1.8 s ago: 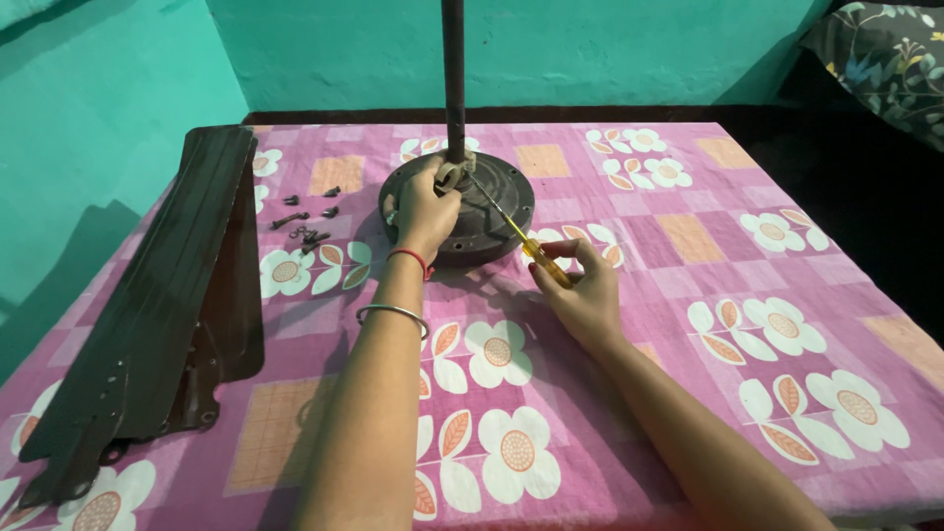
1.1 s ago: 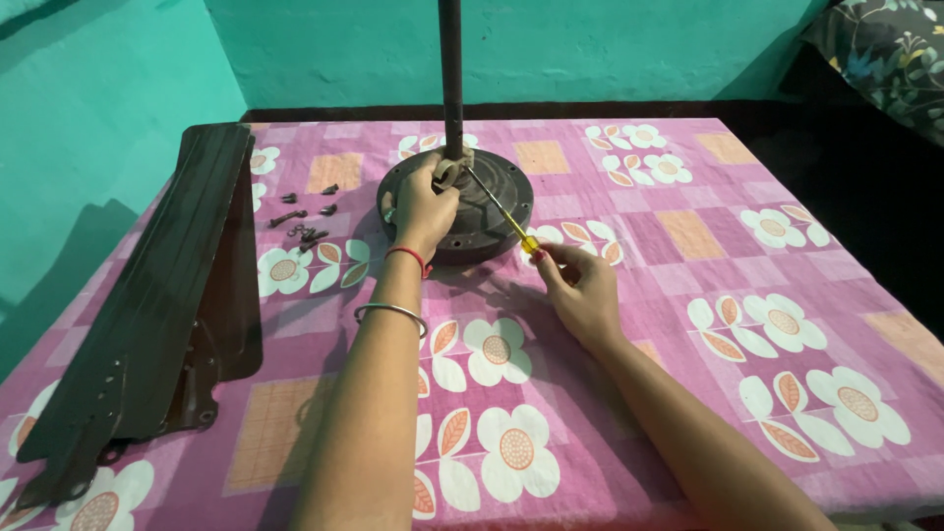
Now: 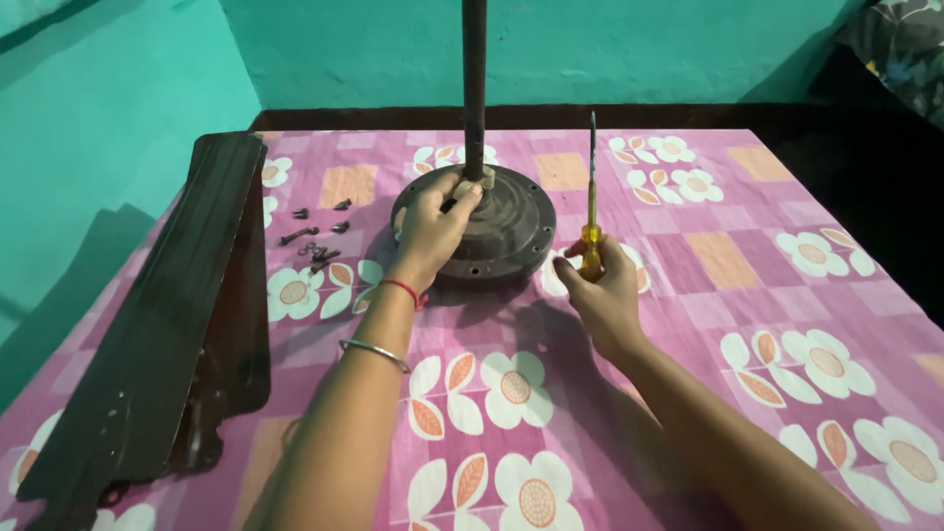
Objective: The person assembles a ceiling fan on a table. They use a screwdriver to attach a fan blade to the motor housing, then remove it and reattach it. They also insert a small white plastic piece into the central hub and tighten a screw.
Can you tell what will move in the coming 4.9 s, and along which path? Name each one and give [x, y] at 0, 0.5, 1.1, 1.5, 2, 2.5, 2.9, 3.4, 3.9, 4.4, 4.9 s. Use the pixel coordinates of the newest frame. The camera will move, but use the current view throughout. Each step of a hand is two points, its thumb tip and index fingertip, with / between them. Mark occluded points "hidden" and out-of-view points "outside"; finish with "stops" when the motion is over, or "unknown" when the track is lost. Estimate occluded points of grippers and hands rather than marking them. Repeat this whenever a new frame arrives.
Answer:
yellow-handled screwdriver: [592, 214] [521, 144] [510, 147] [462, 213] [404, 178] [332, 167] [317, 193] [318, 173] [343, 171] [352, 245] [359, 284]
off-white plastic connector piece: [470, 186] [463, 184] [461, 183] [405, 183] [342, 235] [300, 283] stops
left hand: [478, 190]/[488, 178] [477, 190]/[472, 173] [473, 192]/[467, 175] [402, 185]/[404, 174] [350, 217]/[352, 216] [329, 229]/[320, 248] [289, 205]/[291, 228] [274, 180]/[281, 206] [343, 155]/[355, 180] [368, 200]/[364, 221] [374, 251]/[362, 244]
right hand: [557, 261]/[571, 253] [489, 195]/[516, 176] [490, 198]/[509, 194] [471, 217]/[480, 201] [405, 232]/[396, 225] [347, 217]/[346, 213] [347, 223]/[356, 218] [342, 211]/[368, 211] [371, 215]/[376, 202] [431, 227]/[430, 234] [536, 187]/[534, 203]

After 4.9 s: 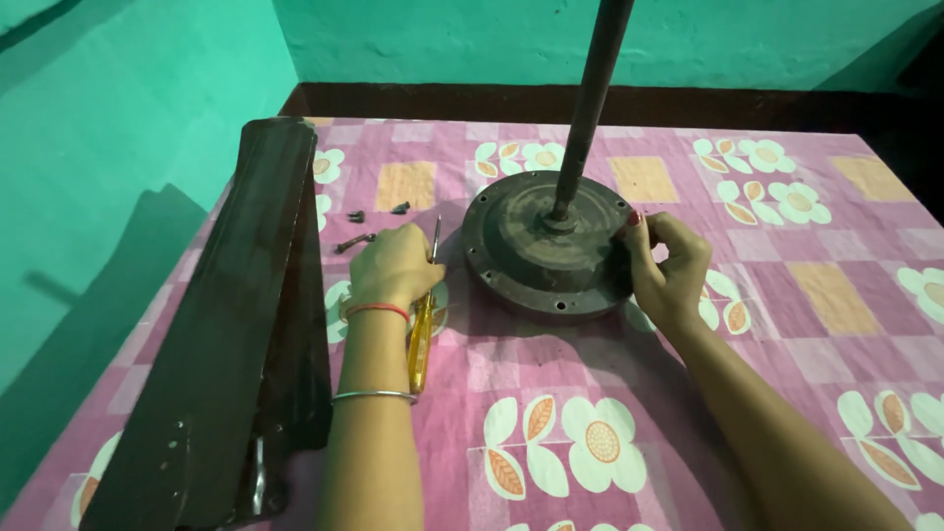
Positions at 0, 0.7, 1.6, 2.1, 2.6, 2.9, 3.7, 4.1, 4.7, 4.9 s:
left hand: [440, 270]/[425, 260] [474, 208]/[475, 189] [465, 210]/[472, 194] [491, 229]/[466, 211] [534, 262]/[469, 211] [542, 332]/[478, 200] [557, 332]/[469, 218] [547, 332]/[467, 206] [550, 331]/[450, 202] [552, 331]/[452, 203]
right hand: [635, 215]/[628, 232] [642, 202]/[631, 190] [579, 334]/[663, 208] [574, 334]/[663, 207] [574, 337]/[665, 212] [570, 339]/[669, 211] [569, 336]/[652, 214] [581, 330]/[650, 206] [558, 325]/[630, 228] [548, 327]/[642, 237]

